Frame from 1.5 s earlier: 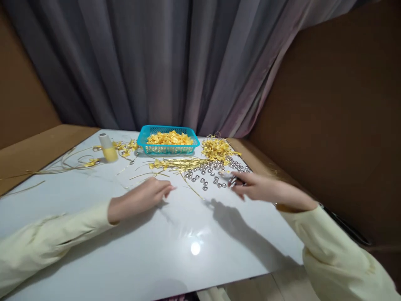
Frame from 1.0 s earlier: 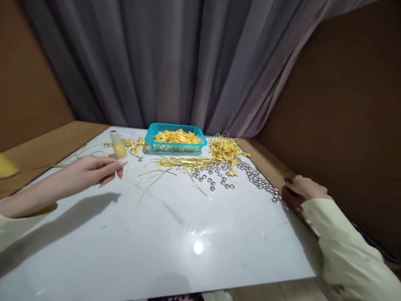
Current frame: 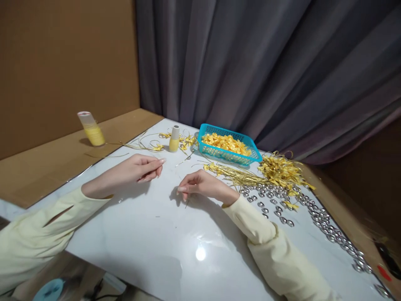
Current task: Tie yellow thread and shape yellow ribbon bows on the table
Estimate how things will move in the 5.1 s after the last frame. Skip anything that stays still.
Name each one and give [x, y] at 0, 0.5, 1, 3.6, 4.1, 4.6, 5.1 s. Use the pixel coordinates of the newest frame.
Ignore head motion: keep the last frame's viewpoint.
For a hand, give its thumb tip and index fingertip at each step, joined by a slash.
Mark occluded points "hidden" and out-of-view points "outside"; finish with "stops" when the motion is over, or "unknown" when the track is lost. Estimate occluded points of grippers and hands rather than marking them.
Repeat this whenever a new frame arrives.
thin yellow thread: [172, 171] [177, 186] [179, 179] [244, 196] [243, 196] [200, 186] [155, 176]
left hand: [172, 163]/[156, 178] [182, 177]/[184, 188] [176, 184]/[151, 188] [157, 183]/[149, 189] [157, 179]/[146, 184] [159, 180]/[140, 179] [158, 176]/[141, 179]
right hand: [176, 191]/[179, 194] [172, 194]/[175, 203] [184, 200]/[189, 201] unknown

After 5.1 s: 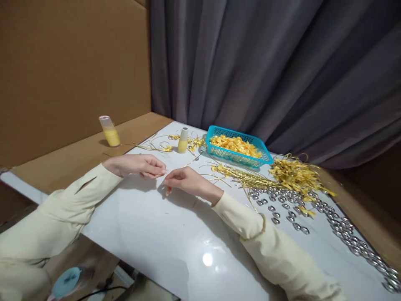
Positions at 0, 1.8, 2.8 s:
thin yellow thread: [165, 175] [345, 194] [347, 192]
left hand: [168, 175]/[153, 177] [168, 179]/[153, 177] [165, 167]/[163, 172]
right hand: [164, 181]/[164, 187] [364, 187]/[367, 189] [368, 192]/[368, 188]

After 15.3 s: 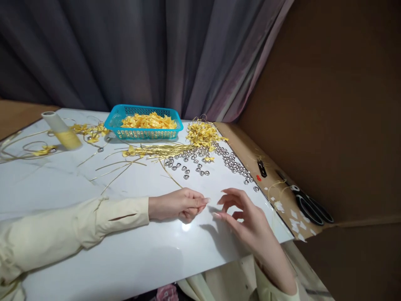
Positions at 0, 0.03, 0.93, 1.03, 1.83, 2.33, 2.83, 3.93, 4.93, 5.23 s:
thin yellow thread: [210, 201] [210, 202] [209, 218] [210, 219] [207, 222] [207, 223] [210, 220] [211, 223] hidden hidden
left hand: [212, 201]/[198, 210] [212, 202]/[198, 211] [213, 217]/[196, 226] [213, 218]/[197, 228] [207, 221]/[204, 232] [207, 224]/[202, 233] [210, 220]/[206, 232] [209, 226]/[206, 233] [211, 248]/[206, 258] [209, 250]/[203, 258]
right hand: [213, 213]/[218, 197] [213, 212]/[221, 195] [208, 218]/[210, 235] [210, 218]/[212, 235] [206, 215]/[212, 238] [204, 217]/[215, 245] [214, 219]/[213, 224] [212, 219]/[219, 239] [166, 193]/[162, 175] [170, 195]/[166, 179]

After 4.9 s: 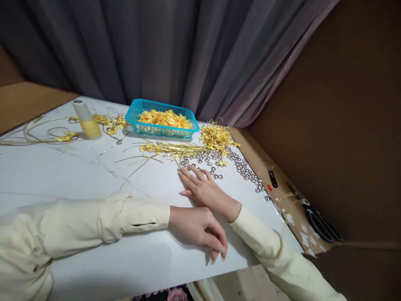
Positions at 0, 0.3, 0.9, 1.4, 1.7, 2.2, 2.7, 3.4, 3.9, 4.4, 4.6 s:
sewing needle: hidden hidden [223, 212] [223, 212] [223, 212] [234, 242] [235, 238] [237, 232] [231, 221] stops
left hand: [236, 255]/[223, 262] [235, 256]/[221, 262] [234, 257]/[220, 263] [230, 255]/[220, 263] [226, 252]/[219, 260] [224, 246]/[221, 258] [227, 246]/[223, 255] [233, 225]/[226, 233] [228, 222]/[223, 230] stops
right hand: [181, 193]/[178, 174] [185, 195]/[181, 178] [238, 237]/[235, 212] [243, 259]/[235, 234] [254, 251]/[247, 281] [227, 240]/[230, 275] [236, 276]/[234, 291] [235, 235]/[231, 239] [234, 227]/[227, 227] stops

